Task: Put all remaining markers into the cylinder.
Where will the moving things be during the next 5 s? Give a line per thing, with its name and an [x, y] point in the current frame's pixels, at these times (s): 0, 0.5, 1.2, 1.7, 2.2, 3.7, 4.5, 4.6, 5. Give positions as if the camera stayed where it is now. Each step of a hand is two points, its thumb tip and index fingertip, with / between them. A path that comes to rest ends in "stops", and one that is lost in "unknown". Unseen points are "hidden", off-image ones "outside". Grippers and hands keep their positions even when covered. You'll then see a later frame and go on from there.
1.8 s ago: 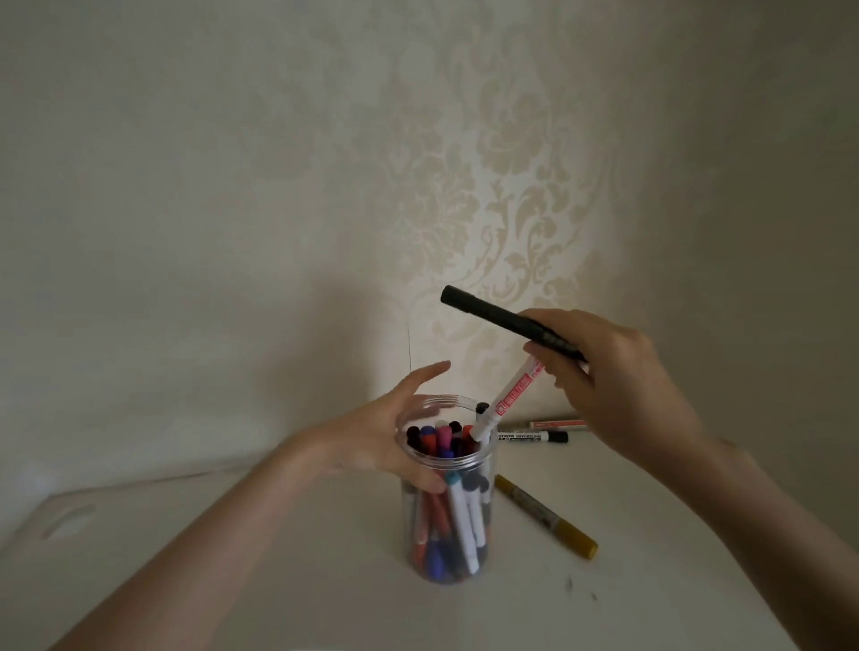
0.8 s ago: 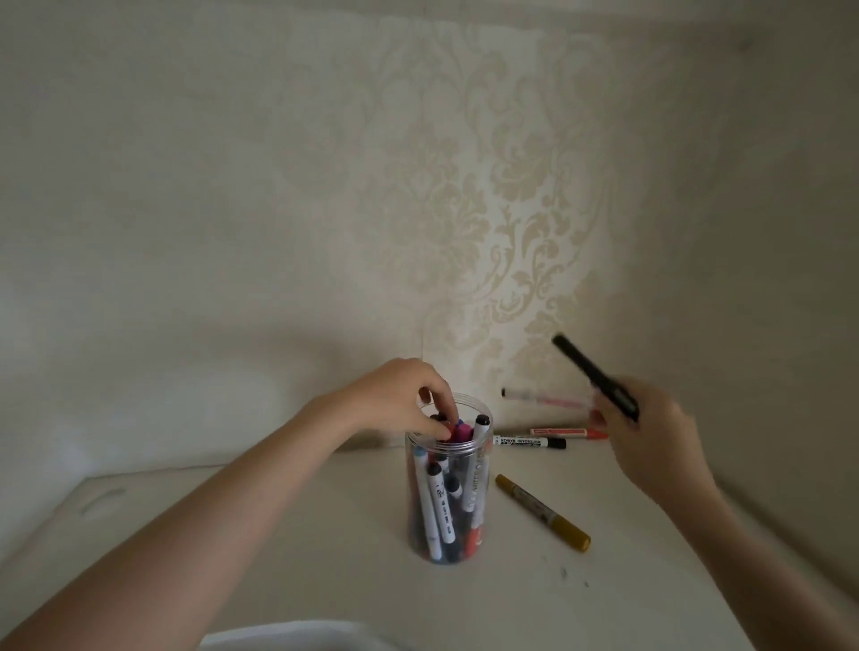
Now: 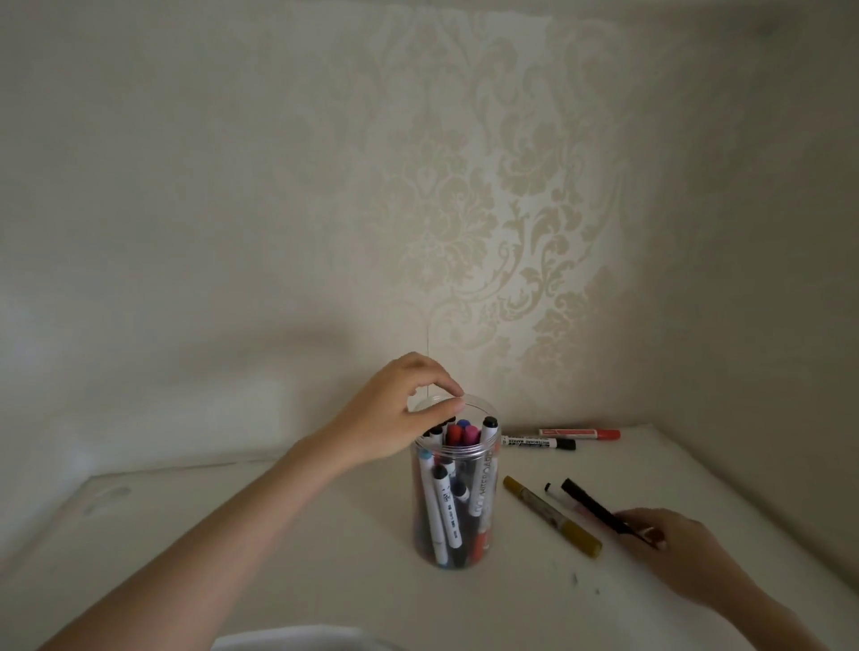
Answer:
all-black marker: [607, 514] [576, 560] [576, 560] [576, 560] [576, 560] [576, 560] [585, 560] [586, 558] [480, 401]
yellow marker: [552, 517] [552, 517] [552, 517] [552, 517] [552, 517] [529, 359] hidden hidden hidden
whiteboard marker with black end: [485, 482] [485, 482] [495, 414] [507, 397] [491, 422] hidden hidden hidden hidden
left hand: [461, 403]/[464, 396] [458, 458]/[460, 447] [485, 477]/[470, 459] [486, 467]/[472, 439] [471, 425]/[470, 420] [464, 475]/[473, 414] [470, 477]/[478, 426] [462, 466]/[468, 414] [434, 454]/[435, 390]
right hand: [620, 531]/[606, 513] [496, 417]/[483, 402] [487, 367]/[495, 363] [506, 344]/[511, 345] [482, 384]/[480, 379] [578, 329]/[571, 305] [592, 644]/[590, 578] [613, 609]/[608, 577] [493, 361]/[495, 362]

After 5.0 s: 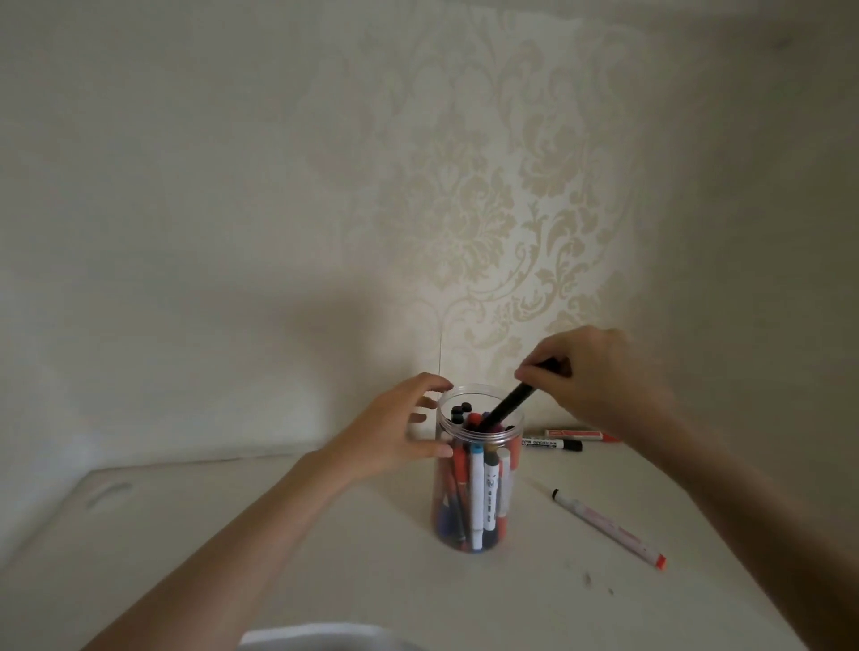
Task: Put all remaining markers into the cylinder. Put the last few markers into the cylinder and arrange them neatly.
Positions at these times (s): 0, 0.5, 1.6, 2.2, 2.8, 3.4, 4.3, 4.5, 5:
clear plastic cylinder jar: [476, 474] [474, 473] [482, 476] [501, 475] [503, 480] [507, 475] [514, 470] [519, 479] [517, 495]
all-black marker: [511, 400] [486, 398] hidden hidden hidden hidden hidden hidden hidden
white marker with pink label and red tip: [608, 528] [608, 528] [608, 528] [626, 451] [529, 384] [513, 417] hidden hidden hidden
white marker with black cap: [548, 443] [548, 443] [548, 443] [548, 443] [548, 443] [551, 448] [555, 454] [577, 441] [543, 357]
white marker with red cap: [580, 435] [580, 435] [580, 435] [580, 435] [580, 435] hidden hidden [589, 461] [553, 380]
left hand: [453, 452]/[453, 389] [453, 450]/[454, 393] [463, 455]/[463, 408] [497, 459]/[481, 385] [516, 480]/[516, 418] [515, 478]/[502, 417] [513, 491]/[502, 404] [527, 498]/[509, 409] [519, 330]/[514, 328]
right hand: [520, 360]/[520, 361] [487, 368]/[484, 369] [499, 377]/[491, 369] [645, 439]/[650, 434] [529, 353]/[528, 340] [500, 399]/[514, 404] [559, 456]/[570, 447] [587, 457]/[594, 466] [556, 382]/[548, 380]

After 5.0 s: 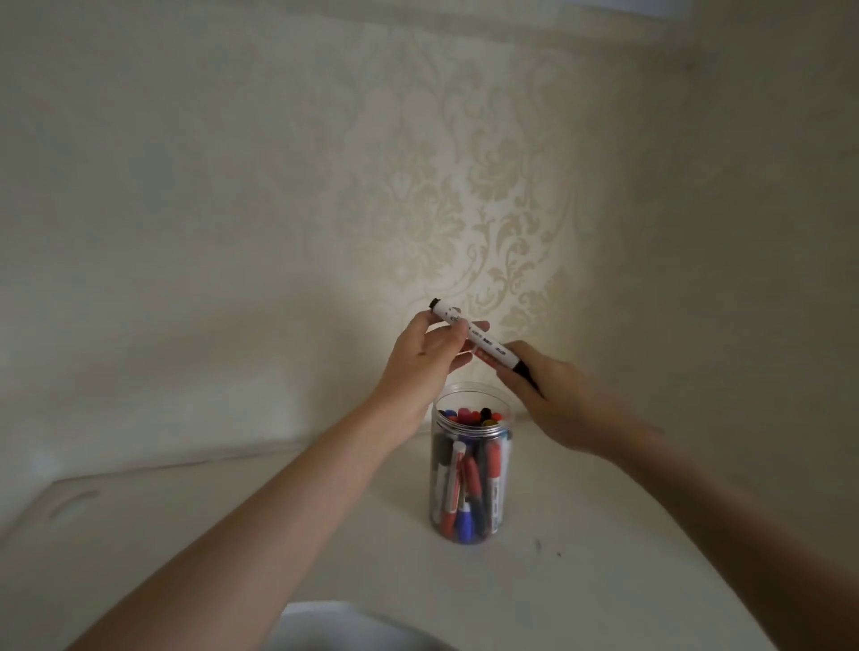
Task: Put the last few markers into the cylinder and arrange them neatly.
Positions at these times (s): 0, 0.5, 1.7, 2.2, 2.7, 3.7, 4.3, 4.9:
white marker with black cap: [485, 344] [448, 371] [447, 390] [436, 373] [445, 374] [452, 381] [452, 372] [473, 382]
white marker with red cap: [491, 362] [551, 388] [513, 391] [482, 390] [473, 395] [584, 379] [500, 429] [522, 430]
left hand: [464, 321]/[462, 320] [452, 357]/[446, 321] [449, 378]/[441, 349] [433, 359]/[428, 330] [450, 363]/[445, 329] [456, 366]/[456, 330] [451, 360]/[455, 325] [471, 370]/[476, 336]
right hand: [498, 365]/[492, 365] [547, 386]/[527, 362] [510, 386]/[517, 377] [465, 380]/[479, 375] [453, 380]/[478, 364] [549, 323]/[545, 314] [481, 452]/[469, 425] [490, 458]/[488, 446]

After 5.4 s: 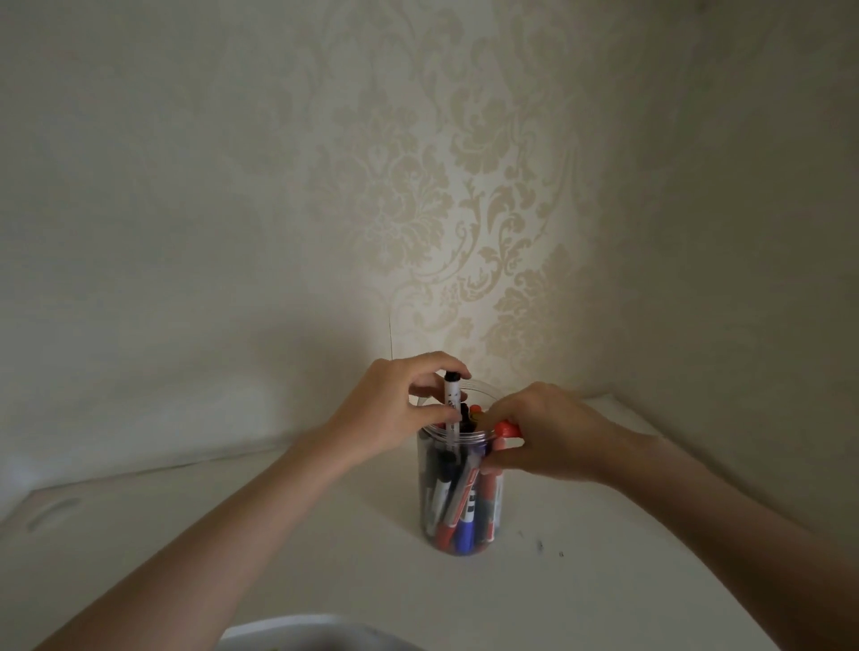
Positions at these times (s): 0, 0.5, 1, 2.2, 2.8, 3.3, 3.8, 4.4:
clear plastic cylinder jar: [460, 475] [462, 475] [462, 475] [487, 471] [494, 475] [474, 455] stops
white marker with black cap: [452, 423] [456, 451] [454, 448] hidden hidden hidden hidden hidden
white marker with red cap: [509, 431] [571, 373] [540, 463] [558, 521] [557, 538] [545, 511] [559, 507] [574, 370]
left hand: [460, 414]/[468, 378] [477, 413]/[447, 369] [475, 423]/[470, 404] [470, 400]/[494, 417] [472, 404]/[498, 419] [449, 391]/[482, 407] [445, 392]/[476, 408] [468, 422]/[478, 405]
right hand: [479, 462]/[474, 439] [566, 316]/[541, 329] [478, 399]/[489, 421] [478, 497]/[495, 426] [483, 489]/[508, 432] [483, 447]/[491, 411] [478, 455]/[485, 409] [592, 312]/[568, 349]

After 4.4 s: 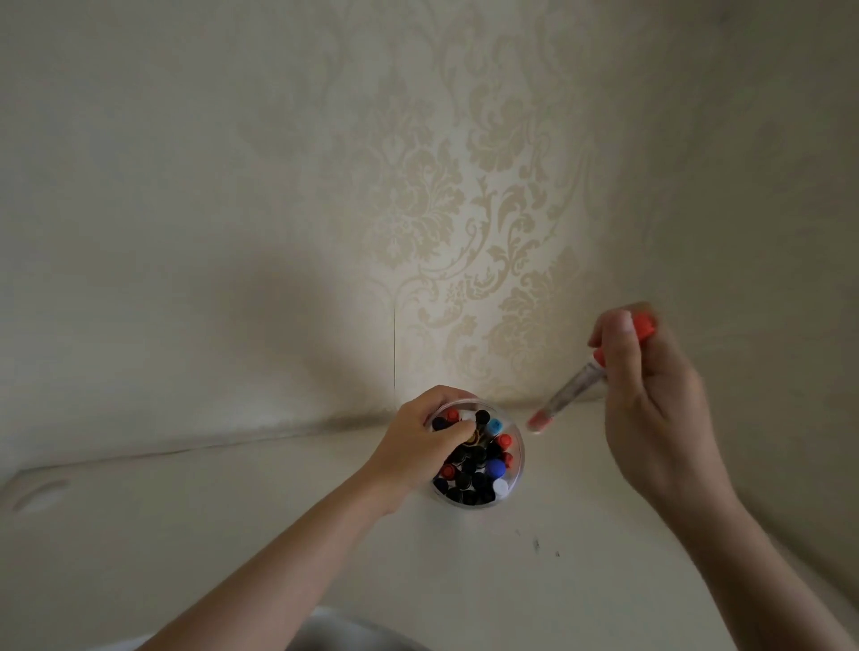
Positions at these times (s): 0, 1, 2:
clear plastic cylinder jar: [475, 454] [465, 437] [477, 464]
white marker with red cap: [592, 372] [488, 399] hidden
left hand: [475, 420]/[485, 402] [457, 402]/[469, 389] [484, 471]/[457, 383]
right hand: [614, 315]/[586, 351] [472, 401]/[485, 388] [489, 490]/[509, 418]

